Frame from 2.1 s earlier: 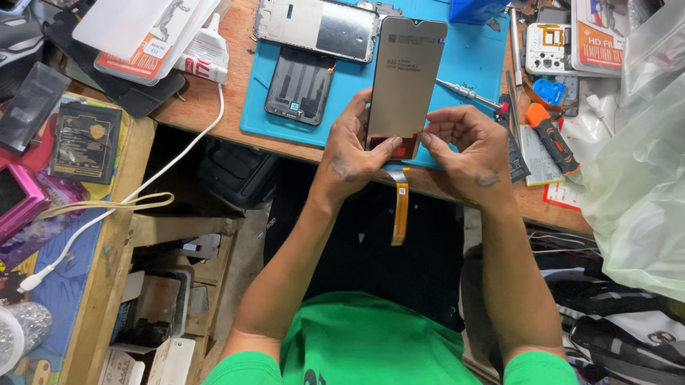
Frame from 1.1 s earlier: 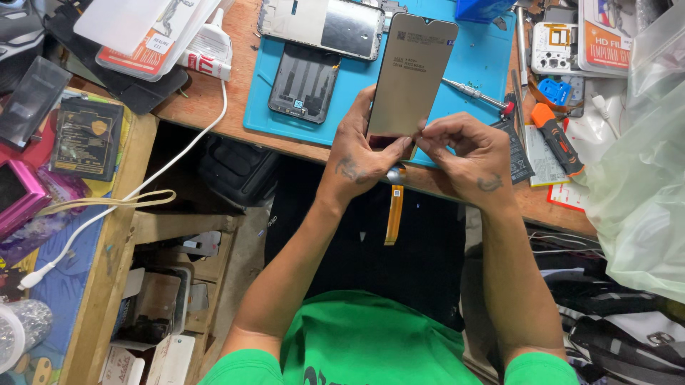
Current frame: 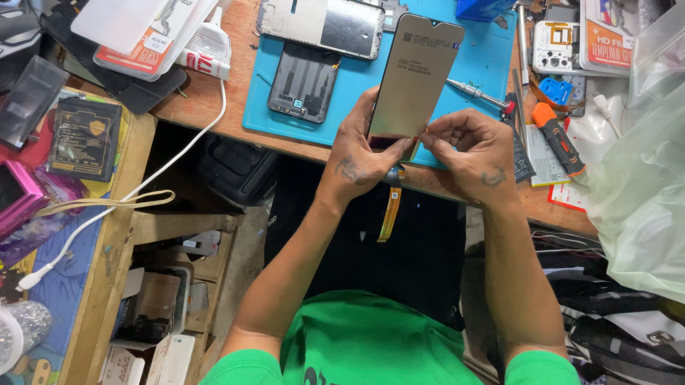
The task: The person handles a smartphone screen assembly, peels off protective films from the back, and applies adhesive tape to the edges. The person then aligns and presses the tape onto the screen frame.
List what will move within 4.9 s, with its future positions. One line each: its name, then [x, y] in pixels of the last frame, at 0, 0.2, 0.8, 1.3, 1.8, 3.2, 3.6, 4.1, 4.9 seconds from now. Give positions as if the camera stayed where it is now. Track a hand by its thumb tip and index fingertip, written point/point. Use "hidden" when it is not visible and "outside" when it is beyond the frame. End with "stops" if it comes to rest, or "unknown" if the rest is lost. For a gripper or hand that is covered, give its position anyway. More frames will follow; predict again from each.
left hand: [411, 143]/[401, 86] [410, 143]/[402, 86] [411, 142]/[402, 88] [409, 142]/[400, 87] [415, 143]/[401, 88] [397, 129]/[399, 90] stops
right hand: [426, 139]/[430, 127] [423, 139]/[430, 127] [422, 141]/[430, 129] [419, 142]/[428, 128] [424, 142]/[430, 129] [419, 152]/[421, 140] [413, 147]/[418, 137] [409, 152]/[415, 137] [410, 156]/[414, 141]

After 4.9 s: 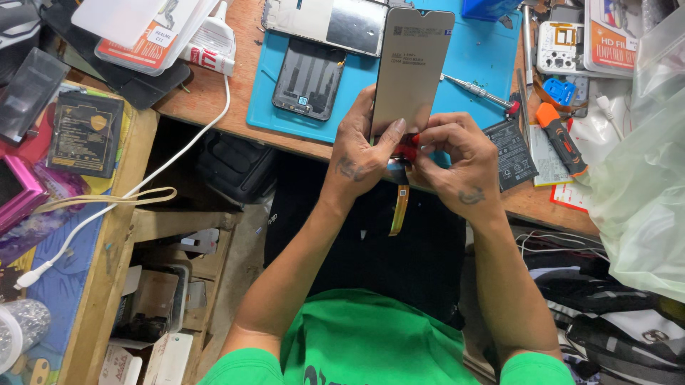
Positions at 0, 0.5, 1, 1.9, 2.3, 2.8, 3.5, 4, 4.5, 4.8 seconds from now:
red protective film: [405, 148] [400, 146] [403, 147] [396, 154] [398, 157] [430, 156] [432, 135] [414, 137] [419, 137] [421, 138]
left hand: [403, 122]/[400, 85] [405, 116]/[397, 84] [405, 113]/[397, 87] [392, 114]/[395, 78] [391, 115]/[395, 82] [393, 121]/[395, 85] [393, 122]/[397, 85] [384, 121]/[393, 82] stops
right hand: [414, 154]/[418, 139] [401, 165]/[409, 141] [407, 155]/[414, 144] [403, 178]/[407, 169] [400, 184]/[407, 178] [434, 164]/[445, 159] [433, 140]/[451, 122] [423, 139]/[440, 119] [423, 141]/[441, 127] [427, 144]/[446, 130]

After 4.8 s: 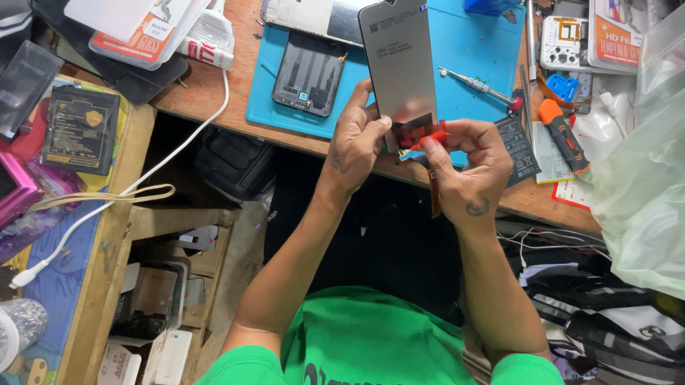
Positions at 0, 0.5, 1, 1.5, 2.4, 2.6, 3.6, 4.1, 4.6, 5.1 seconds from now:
red protective film: [422, 135] [436, 133] [425, 139] [424, 139] [415, 138] [406, 135] [415, 148] [408, 143] [408, 147] [408, 149]
left hand: [385, 117]/[395, 77] [387, 121]/[396, 78] [387, 121]/[395, 79] [387, 121]/[395, 80] [388, 137]/[398, 79] [387, 136]/[397, 78] [393, 136]/[399, 80] [391, 138]/[400, 80] stops
right hand: [428, 141]/[447, 127] [428, 137]/[438, 124] [418, 136]/[422, 131] [418, 137]/[423, 129] [418, 152]/[418, 132] [442, 145]/[419, 130] [407, 139]/[406, 122] [405, 137]/[408, 120] [400, 138]/[410, 123] [398, 140]/[410, 121]

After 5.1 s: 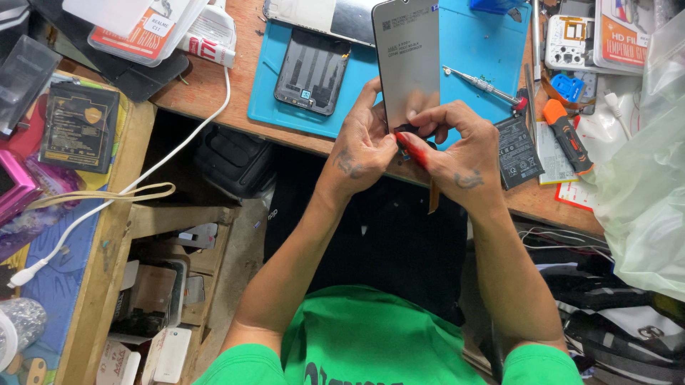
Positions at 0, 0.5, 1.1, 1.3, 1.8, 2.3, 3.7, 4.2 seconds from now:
red protective film: [412, 148] [407, 148] [401, 149] [392, 160] [390, 163] [389, 161] hidden hidden
black adhesive tape cutout: [407, 128] [408, 131] [411, 132] [414, 130] [420, 131] [419, 125] [415, 139] [417, 139]
left hand: [391, 141]/[405, 79] [388, 126]/[400, 76] [392, 129]/[399, 81] [391, 129]/[399, 79] [393, 134]/[397, 78] [395, 127]/[391, 73] [396, 142]/[402, 79] [399, 143]/[409, 81]
right hand: [401, 138]/[414, 119] [399, 135]/[414, 119] [399, 144]/[416, 127] [392, 156]/[411, 136] [451, 147]/[466, 135] [385, 227]/[401, 187] [427, 153]/[412, 123] [424, 148]/[411, 126]

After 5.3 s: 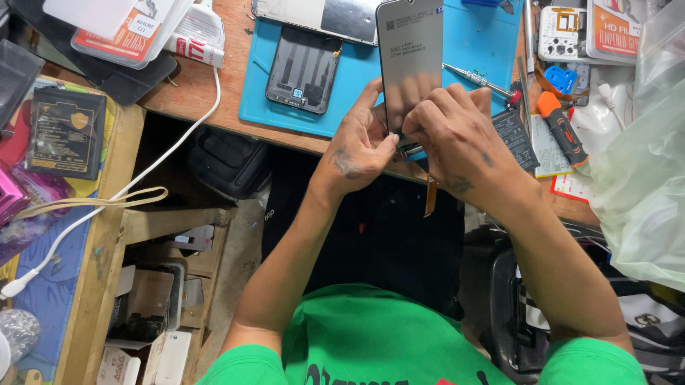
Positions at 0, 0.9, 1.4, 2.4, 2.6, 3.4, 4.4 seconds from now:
smartphone screen assembly with orange flex cable: [412, 73] [411, 74] [410, 77] [420, 99] [415, 101] [404, 133] [402, 125]
black adhesive tape cutout: [409, 143] [410, 145] [416, 137] [450, 128] [475, 130] [491, 157] [453, 141]
left hand: [395, 139]/[402, 71] [393, 143]/[402, 73] [393, 110]/[407, 76] [398, 100]/[409, 63] [388, 96]/[406, 70] [390, 116]/[416, 98] [388, 72]/[403, 53]
right hand: [418, 138]/[410, 129] [413, 140]/[410, 132] [413, 137]/[415, 123] [461, 127]/[470, 102] [492, 120]/[503, 105] [512, 152]/[521, 131] [471, 136]/[478, 116]

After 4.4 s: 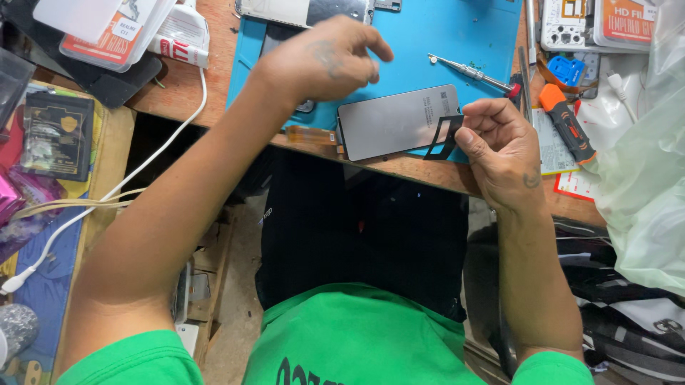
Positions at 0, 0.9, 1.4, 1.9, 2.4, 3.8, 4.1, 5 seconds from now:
black adhesive tape cutout: [444, 137] [353, 130] stops
left hand: [375, 67]/[391, 47] [328, 165]/[325, 162] [332, 161]/[332, 159] [332, 155]/[330, 156] [333, 159]/[328, 158] [346, 155]/[344, 164] stops
right hand: [462, 132]/[469, 111] [363, 123]/[369, 104] [364, 126]/[371, 105] [363, 119]/[373, 100] [364, 122]/[373, 103] [360, 116]/[370, 99] [358, 115]/[368, 99] [363, 127]/[374, 106]

